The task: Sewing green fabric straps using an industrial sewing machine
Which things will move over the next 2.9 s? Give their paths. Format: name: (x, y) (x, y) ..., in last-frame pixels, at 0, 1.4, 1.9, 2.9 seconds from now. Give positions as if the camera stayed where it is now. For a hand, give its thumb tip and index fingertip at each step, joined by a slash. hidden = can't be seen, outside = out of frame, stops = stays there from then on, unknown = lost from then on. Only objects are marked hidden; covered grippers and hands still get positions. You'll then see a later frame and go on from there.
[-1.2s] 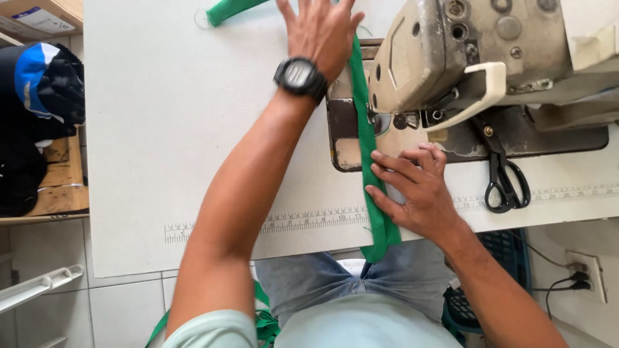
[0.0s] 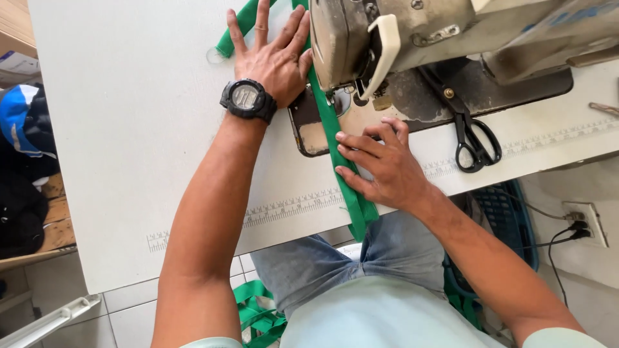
left hand: (312, 51)/(309, 11) (330, 133)/(323, 112) (338, 152)/(335, 135) (338, 159)/(342, 138)

